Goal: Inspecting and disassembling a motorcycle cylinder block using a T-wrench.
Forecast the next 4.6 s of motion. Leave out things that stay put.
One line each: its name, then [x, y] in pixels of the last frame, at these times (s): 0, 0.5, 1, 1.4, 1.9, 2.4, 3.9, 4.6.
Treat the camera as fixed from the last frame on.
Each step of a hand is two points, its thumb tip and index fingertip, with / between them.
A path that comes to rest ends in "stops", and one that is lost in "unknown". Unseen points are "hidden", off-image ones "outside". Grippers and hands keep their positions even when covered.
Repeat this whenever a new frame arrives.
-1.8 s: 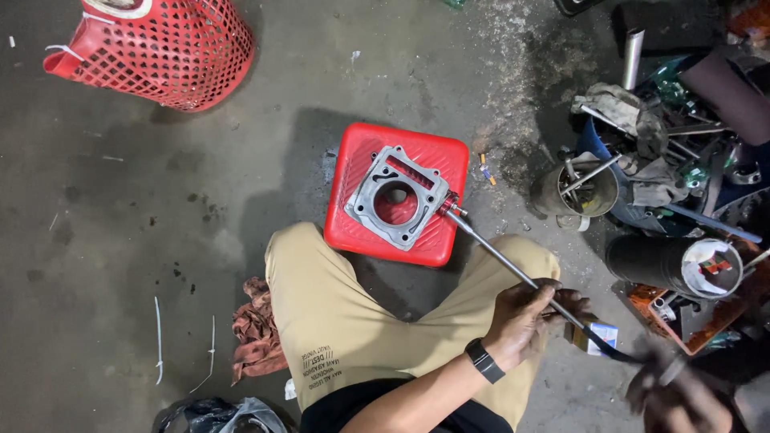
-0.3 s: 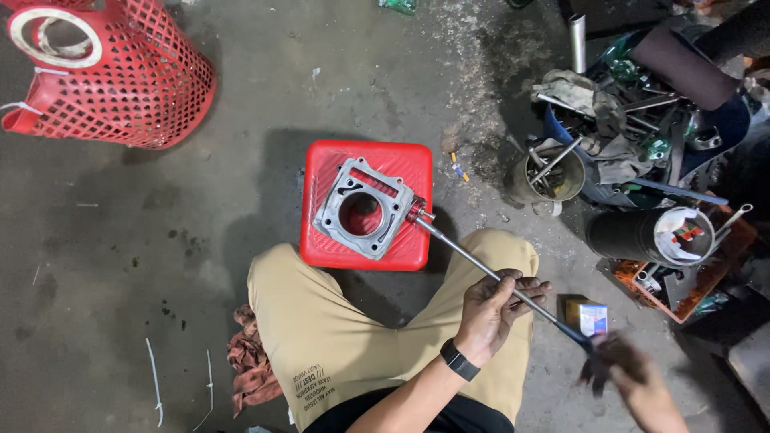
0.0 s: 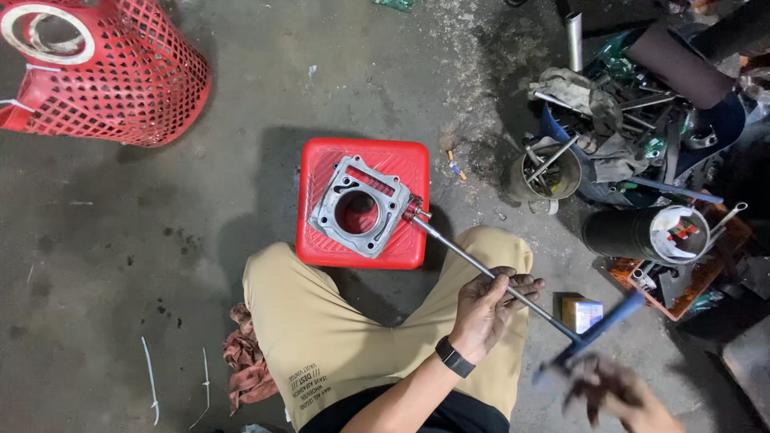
T-wrench with blue handle: [523, 300] [522, 302] [520, 301] [523, 308] [531, 305] [526, 272] [518, 256] [515, 266]
left hand: [502, 275]/[514, 275] [503, 277]/[515, 277] [500, 278]/[512, 278] [499, 280]/[509, 279] [523, 286]/[528, 289] [510, 251]/[520, 257] [493, 239]/[501, 237] [497, 246]/[502, 235]
right hand: [600, 390]/[592, 376] [610, 373]/[600, 344] [630, 414]/[626, 389] [604, 367]/[592, 341] [598, 384]/[601, 357] [596, 311]/[584, 302] [535, 274]/[547, 281] [576, 299]/[565, 279]

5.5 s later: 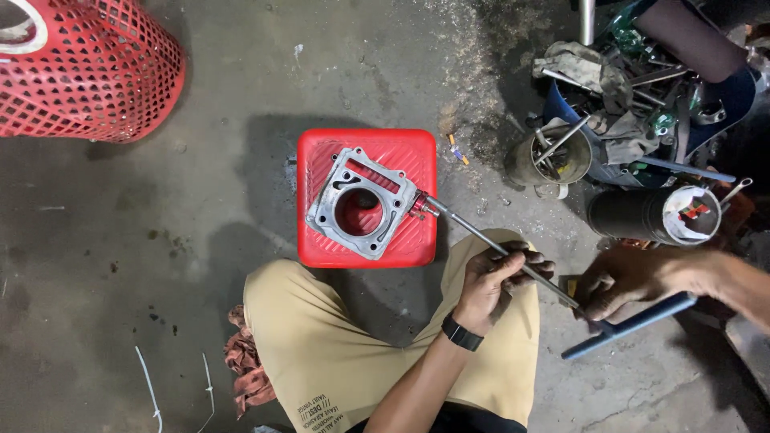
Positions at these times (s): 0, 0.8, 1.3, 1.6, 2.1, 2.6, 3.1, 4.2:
T-wrench with blue handle: [533, 274] [539, 272] [541, 277] [562, 283] [544, 276] [544, 274] [545, 277] [554, 275]
left hand: [518, 255]/[526, 250] [520, 257]/[529, 255] [517, 262]/[527, 259] [517, 261]/[530, 257] [516, 261]/[529, 258] [532, 270]/[545, 274] [533, 272]/[545, 272] [531, 266]/[541, 261]
right hand: [585, 318]/[592, 325] [623, 358]/[612, 333] [593, 359]/[595, 352] [652, 362]/[641, 331] [612, 309]/[586, 298] [575, 376]/[565, 363] [591, 324]/[581, 303] [601, 321]/[600, 295]

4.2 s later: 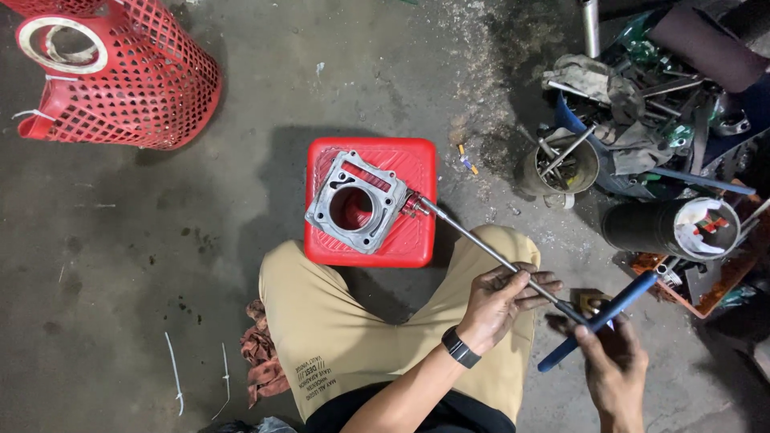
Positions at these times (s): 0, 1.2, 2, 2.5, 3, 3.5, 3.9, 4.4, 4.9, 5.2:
T-wrench with blue handle: [521, 274] [573, 287] [537, 351] stops
grey metal cylinder block: [356, 202] [356, 202] [351, 219] [346, 228] stops
red cam chain tensioner with bolts: [411, 203] [411, 203] [411, 203] [403, 213] [402, 214] [399, 222] [400, 216] stops
left hand: [522, 274]/[533, 270] [525, 292]/[531, 279] [369, 259]/[330, 194] [369, 248]/[318, 204] [367, 263]/[331, 231] [404, 240]/[409, 229] [401, 229]/[409, 221] [401, 226]/[410, 219] stops
right hand: [594, 334]/[596, 308] [619, 353]/[619, 341] [521, 269]/[516, 261] [411, 220]/[407, 229] [407, 221]/[407, 223] [420, 205]/[424, 211] [406, 207]/[411, 211] [413, 203]/[417, 205] stops

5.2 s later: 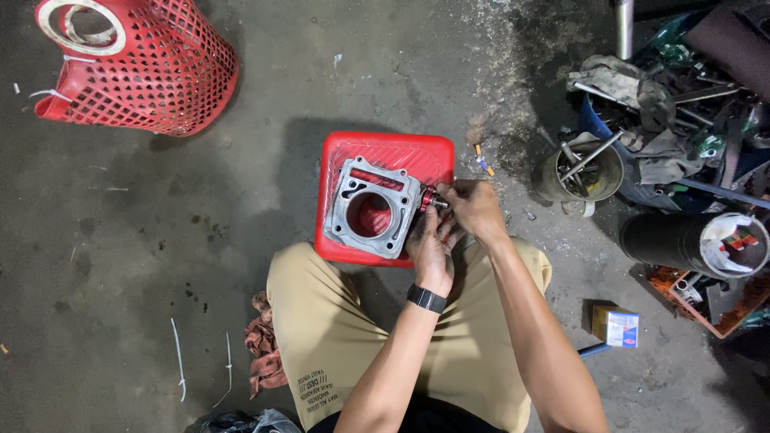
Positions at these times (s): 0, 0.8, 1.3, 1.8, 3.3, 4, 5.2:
red cam chain tensioner with bolts: [428, 200] [428, 200] [448, 223] [454, 251] [471, 280] [481, 295] [502, 283]
left hand: [429, 210]/[437, 205] [430, 210]/[436, 203] [451, 231]/[454, 231] [450, 263]/[459, 258] [459, 288]/[451, 273] [456, 294]/[457, 285] [481, 280]/[485, 267]
right hand: [442, 186]/[443, 193] [442, 188]/[443, 196] [464, 220]/[460, 216] [468, 250]/[469, 240] [482, 287]/[493, 269] [500, 304]/[508, 296] [508, 306]/[521, 293]

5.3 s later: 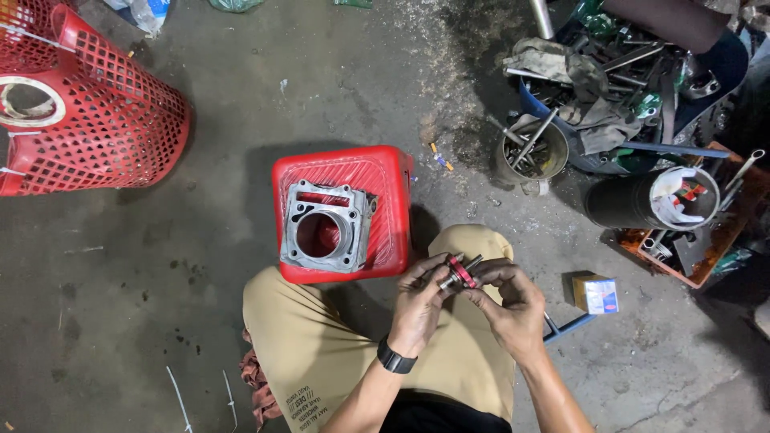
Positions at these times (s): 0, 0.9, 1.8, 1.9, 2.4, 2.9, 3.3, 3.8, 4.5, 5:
grey metal cylinder block: [326, 227] [326, 227] [326, 227] [326, 227] [326, 227] [317, 213] [318, 211] [320, 208] [316, 224] [303, 274]
red cam chain tensioner with bolts: [461, 273] [470, 276] [544, 230] [543, 228] [524, 228] [496, 213] stops
left hand: [442, 272]/[445, 257] [454, 267]/[463, 257] [453, 265]/[458, 251] [439, 279]/[443, 264] [328, 272]/[278, 248] [335, 239]/[256, 180] [325, 240]/[288, 185] [324, 237]/[290, 180] [293, 236]/[268, 204] [255, 301]/[249, 254]
right hand: [466, 294]/[481, 276] [471, 301]/[478, 253] [532, 239]/[550, 221] [530, 235]/[547, 220] [515, 241]/[542, 225] [437, 195]/[433, 183] [373, 203]/[369, 184] [372, 204]/[374, 194] [384, 216]/[376, 193] [327, 273]/[328, 238]

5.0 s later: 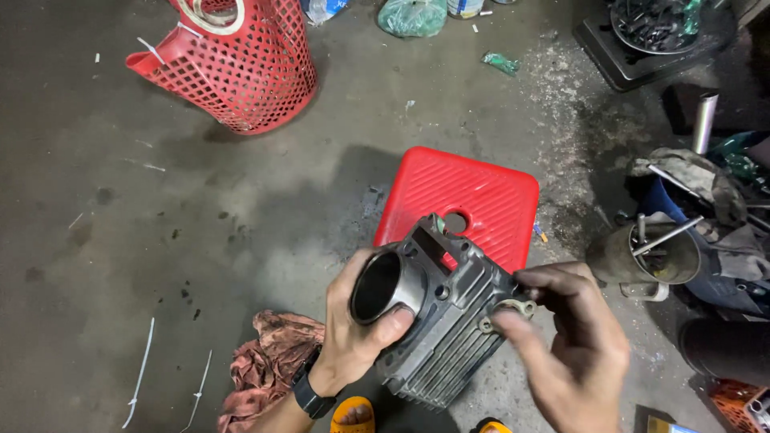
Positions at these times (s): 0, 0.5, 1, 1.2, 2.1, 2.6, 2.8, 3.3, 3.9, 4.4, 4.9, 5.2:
grey metal cylinder block: [436, 310] [434, 326] [433, 337] [430, 341] [422, 338] [416, 338] [413, 337] [415, 339] [416, 335] [416, 333] [411, 333] [410, 330]
left hand: [407, 316]/[397, 261] [385, 310]/[396, 273] [377, 297]/[416, 293] [380, 294]/[424, 302] [368, 335]/[391, 291] [370, 357]/[378, 283] [369, 354]/[376, 283] [372, 358]/[376, 288] [378, 360]/[372, 289] [386, 352]/[374, 285] [378, 341]/[371, 285] [382, 350]/[362, 285]
right hand: [498, 321]/[522, 281] [482, 366]/[511, 290] [501, 351]/[515, 298] [511, 351]/[518, 305] [504, 374]/[510, 336] [531, 335]/[529, 322] [527, 338]/[525, 323] [526, 340]/[522, 325] [525, 335]/[522, 322] [450, 372]/[483, 306] [453, 373]/[477, 300] [462, 365]/[477, 304]

